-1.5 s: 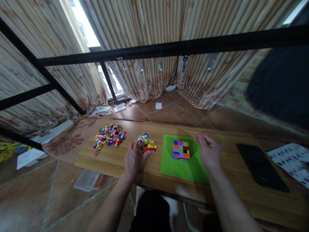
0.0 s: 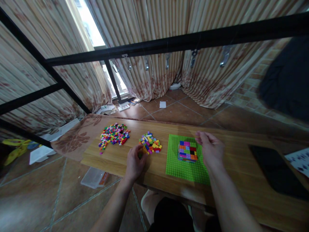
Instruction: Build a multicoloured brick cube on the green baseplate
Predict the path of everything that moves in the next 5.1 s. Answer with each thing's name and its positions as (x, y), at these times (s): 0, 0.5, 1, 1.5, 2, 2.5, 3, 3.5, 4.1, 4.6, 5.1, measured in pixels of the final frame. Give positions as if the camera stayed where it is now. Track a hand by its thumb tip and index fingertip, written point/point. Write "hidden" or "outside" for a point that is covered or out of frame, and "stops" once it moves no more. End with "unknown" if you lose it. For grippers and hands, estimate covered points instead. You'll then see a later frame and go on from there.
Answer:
long yellow brick: hidden (145, 147) (162, 127) (189, 139) (190, 142) (190, 140) (183, 144) stops
left hand: (145, 154)/(143, 147) (144, 149)/(144, 145) (163, 128)/(161, 124) (189, 141)/(188, 138) (189, 144)/(188, 141) (177, 138)/(179, 138) (180, 144)/(181, 144) stops
right hand: (201, 132)/(198, 133) (200, 132)/(197, 134) (201, 131)/(198, 131) (194, 145)/(192, 141) (194, 145)/(191, 144) (193, 142)/(190, 141) (187, 146)/(185, 146) (188, 144)/(187, 142) (186, 143)/(185, 141) stops

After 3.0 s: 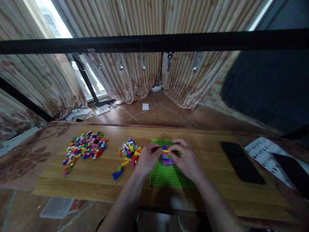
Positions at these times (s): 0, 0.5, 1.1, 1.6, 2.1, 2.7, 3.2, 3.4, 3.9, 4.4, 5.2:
left hand: (162, 150)/(163, 149) (163, 149)/(164, 151) (162, 149)/(165, 150) (162, 149)/(165, 149) (162, 149)/(165, 150) (133, 142)/(134, 139) (122, 146)/(125, 143) (122, 147)/(126, 143) (122, 168)/(122, 166) (134, 160)/(133, 162) (162, 147)/(158, 157)
right hand: (169, 152)/(168, 152) (170, 150)/(170, 147) (169, 149)/(167, 146) (167, 149)/(167, 146) (167, 149)/(166, 146) (181, 140)/(179, 141) (177, 141)/(176, 142) (177, 142)/(175, 142) (175, 141)/(174, 143) (178, 141)/(177, 140) (167, 153)/(165, 152)

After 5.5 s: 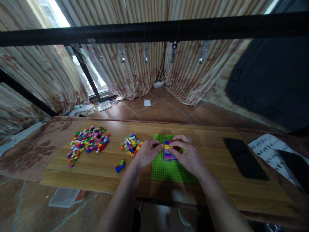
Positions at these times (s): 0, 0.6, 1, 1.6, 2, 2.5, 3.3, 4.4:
left hand: (164, 145)/(161, 152) (166, 147)/(164, 153) (166, 146)/(164, 151) (166, 145)/(164, 151) (167, 143)/(165, 150) (168, 144)/(167, 148) (124, 142)/(130, 137) (132, 141)/(134, 141)
right hand: (170, 148)/(168, 148) (171, 146)/(170, 143) (169, 146)/(169, 141) (170, 145)/(169, 141) (175, 139)/(173, 138) (170, 145)/(170, 141) (180, 138)/(178, 138) (179, 138)/(178, 138)

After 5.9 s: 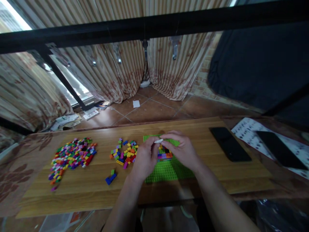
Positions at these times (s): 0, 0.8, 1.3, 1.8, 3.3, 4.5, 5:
white brick: (159, 141) (166, 146) (166, 145) (166, 145) hidden hidden (167, 145)
white brick: hidden (152, 141) hidden hidden (165, 144) (166, 146) (167, 147)
left hand: (159, 144)/(163, 143) (149, 141)/(154, 138) (157, 141)/(159, 143) (163, 143)/(160, 145) (165, 147)/(161, 133) (163, 146)/(159, 139) (163, 146)/(160, 139)
right hand: (162, 142)/(159, 139) (170, 145)/(168, 148) (169, 146)/(169, 146) (167, 145)/(170, 144) (164, 147)/(161, 144) (168, 148)/(167, 147) (169, 144)/(168, 141)

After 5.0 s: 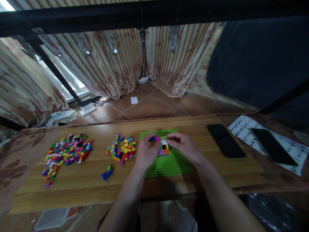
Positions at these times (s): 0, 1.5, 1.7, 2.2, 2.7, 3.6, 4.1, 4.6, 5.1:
long blue brick: (108, 174) (108, 174) (108, 174) (108, 174) (115, 163) (120, 160) stops
left hand: (160, 142)/(158, 135) (129, 133)/(128, 132) (111, 141)/(112, 142) (93, 144)/(95, 144) (103, 150)/(106, 147) (105, 169)/(108, 164) (106, 161)/(108, 161) (107, 166)/(111, 161) (113, 161)/(116, 157)
right hand: (167, 141)/(166, 138) (163, 155)/(159, 132) (164, 153)/(162, 130) (102, 204)/(93, 205) (112, 184)/(100, 174) (122, 164)/(121, 162) (136, 151)/(133, 151) (130, 152)/(127, 148) (129, 152)/(124, 151)

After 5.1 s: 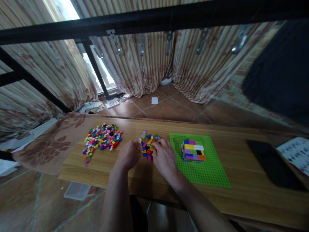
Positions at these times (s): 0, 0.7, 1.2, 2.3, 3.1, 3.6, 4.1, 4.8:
long yellow brick: hidden hidden (171, 142) (169, 146) (142, 165) stops
long yellow brick: hidden hidden (212, 139) (198, 149) (156, 162) stops
left hand: (139, 154)/(142, 152) (142, 146)/(142, 146) (172, 145)/(173, 144) (168, 148)/(171, 148) (138, 165)/(141, 162) (132, 160)/(134, 158) (133, 156)/(135, 155) (136, 146)/(137, 141)
right hand: (156, 150)/(151, 148) (157, 147)/(151, 143) (213, 141)/(209, 138) (201, 153)/(194, 151) (159, 166)/(156, 167) (162, 161)/(159, 163) stops

